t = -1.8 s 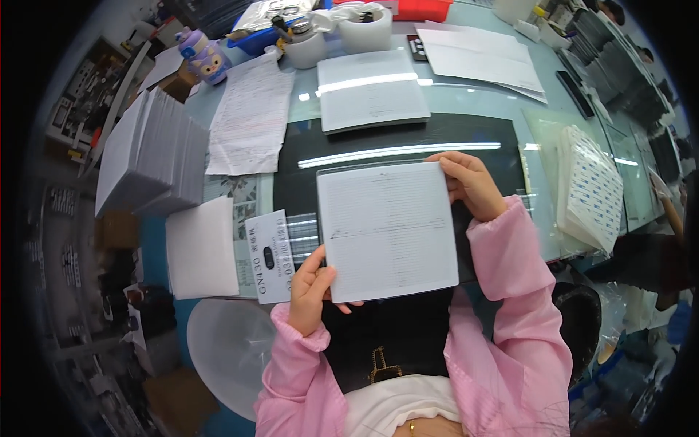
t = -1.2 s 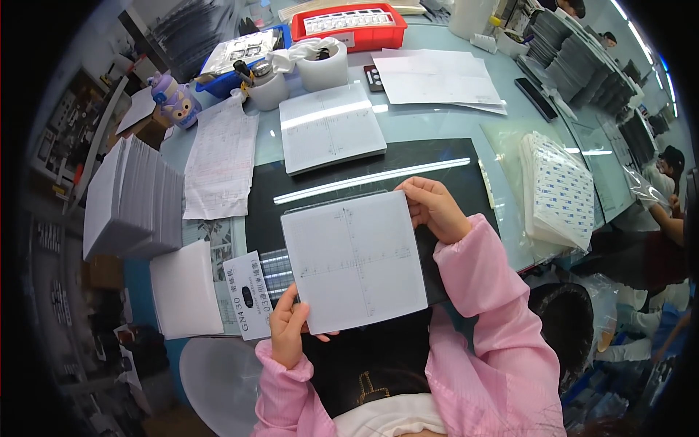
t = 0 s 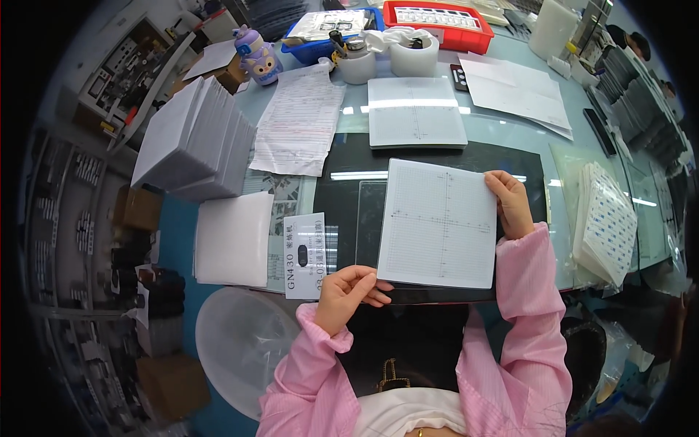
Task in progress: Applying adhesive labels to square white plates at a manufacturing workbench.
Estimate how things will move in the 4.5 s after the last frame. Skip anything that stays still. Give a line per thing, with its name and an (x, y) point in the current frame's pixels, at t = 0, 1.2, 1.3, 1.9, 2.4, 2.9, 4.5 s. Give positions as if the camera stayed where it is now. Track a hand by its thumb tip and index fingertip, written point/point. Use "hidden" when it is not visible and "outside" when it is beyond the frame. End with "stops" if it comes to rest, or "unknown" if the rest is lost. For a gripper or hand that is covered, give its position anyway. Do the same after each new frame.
square white plate with printed crosshair scale: (439, 224) (486, 218) (492, 218) (492, 217) (464, 200) (426, 190) (431, 240)
clear protective film: hidden hidden hidden (488, 217) (469, 198) (447, 176) hidden
left hand: (368, 274)/(379, 275) (492, 262)/(496, 263) (503, 247)/(508, 248) (494, 243)/(500, 247) (500, 221)/(489, 226) (472, 202)/(454, 223) (392, 272)/(394, 256)
right hand: (487, 175)/(481, 179) (479, 174)/(465, 187) (477, 183)/(462, 195) (480, 200)/(459, 207) (543, 218)/(526, 197) (468, 110)/(480, 136) (454, 181)/(461, 181)

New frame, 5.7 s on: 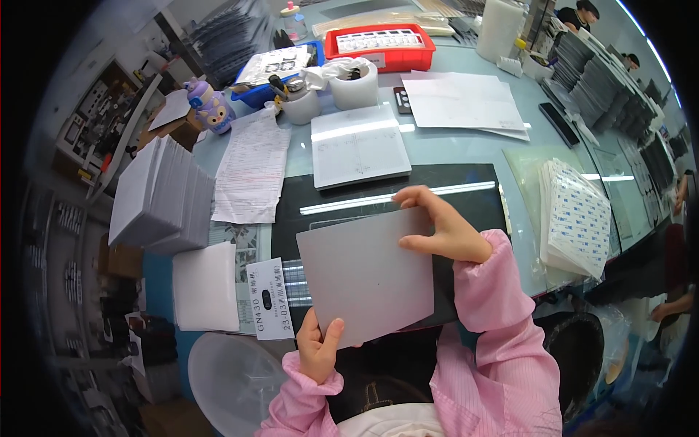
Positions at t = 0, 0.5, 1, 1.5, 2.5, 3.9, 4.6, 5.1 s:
square white plate with printed crosshair scale: (368, 276) (353, 176) outside (340, 277) (359, 282) (422, 265) (413, 280) (411, 277)
left hand: (339, 319)/(339, 304) (384, 296)/(364, 256) (243, 170)/(219, 122) (284, 281)/(292, 252) (322, 290)/(320, 269) (333, 289)/(346, 248) (385, 297)/(388, 280) (385, 301)/(387, 284)
right hand: (405, 244)/(401, 202) (377, 295)/(381, 223) (551, 104)/(516, 49) (418, 250)/(398, 229) (418, 266)/(406, 251) (458, 306)/(452, 288) (404, 280)/(400, 271) (404, 282)/(401, 274)

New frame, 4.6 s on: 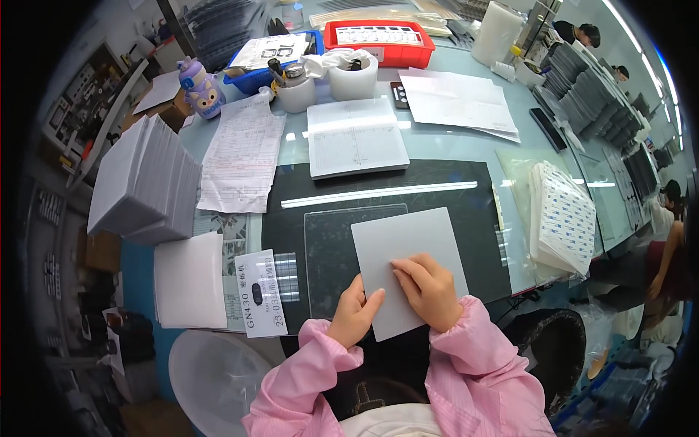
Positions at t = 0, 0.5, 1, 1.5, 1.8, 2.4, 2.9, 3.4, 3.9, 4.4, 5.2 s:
square white plate with printed crosshair scale: (411, 271) (409, 270) (408, 270) (409, 275) (414, 281) (407, 276) (406, 246) (413, 235) (405, 40) (397, 35) (397, 35)
left hand: (381, 289)/(382, 272) (381, 294)/(381, 276) (380, 295)/(381, 274) (380, 300)/(384, 279) (384, 302)/(388, 282) (374, 290)/(378, 269) (370, 283)/(369, 262) (367, 284)/(372, 263) (375, 289)/(386, 275) (379, 290)/(388, 283) (132, 199)/(128, 189)
right hand: (401, 272)/(398, 262) (400, 273)/(399, 265) (404, 269)/(404, 267) (404, 272)/(413, 287) (394, 276)/(407, 291) (429, 294)/(430, 286) (414, 348)/(409, 324) (479, 245)/(468, 236) (436, 62)/(430, 66) (401, 56)/(396, 62) (411, 187)/(406, 194)

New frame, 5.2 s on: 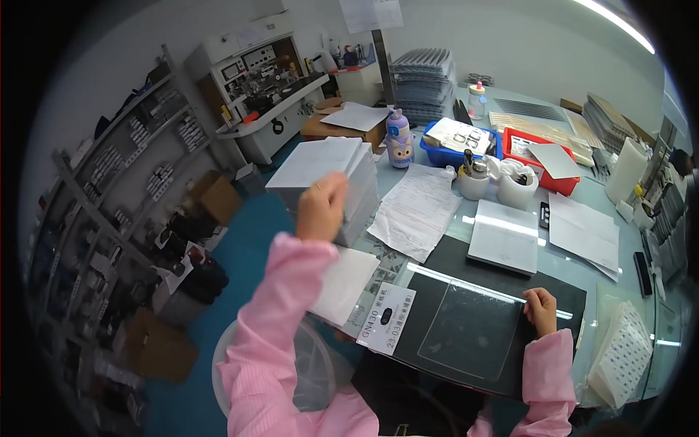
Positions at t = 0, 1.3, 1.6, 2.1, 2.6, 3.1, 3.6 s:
square white plate with printed crosshair scale: (312, 164) (321, 164) (317, 163) (386, 211) (486, 327) (480, 336) (482, 334)
left hand: (347, 193)/(346, 184) (332, 184)/(332, 185) (330, 182)/(335, 175) (393, 255)/(416, 245) (449, 347)/(452, 312) (432, 351)/(436, 331) (433, 348)/(440, 331)

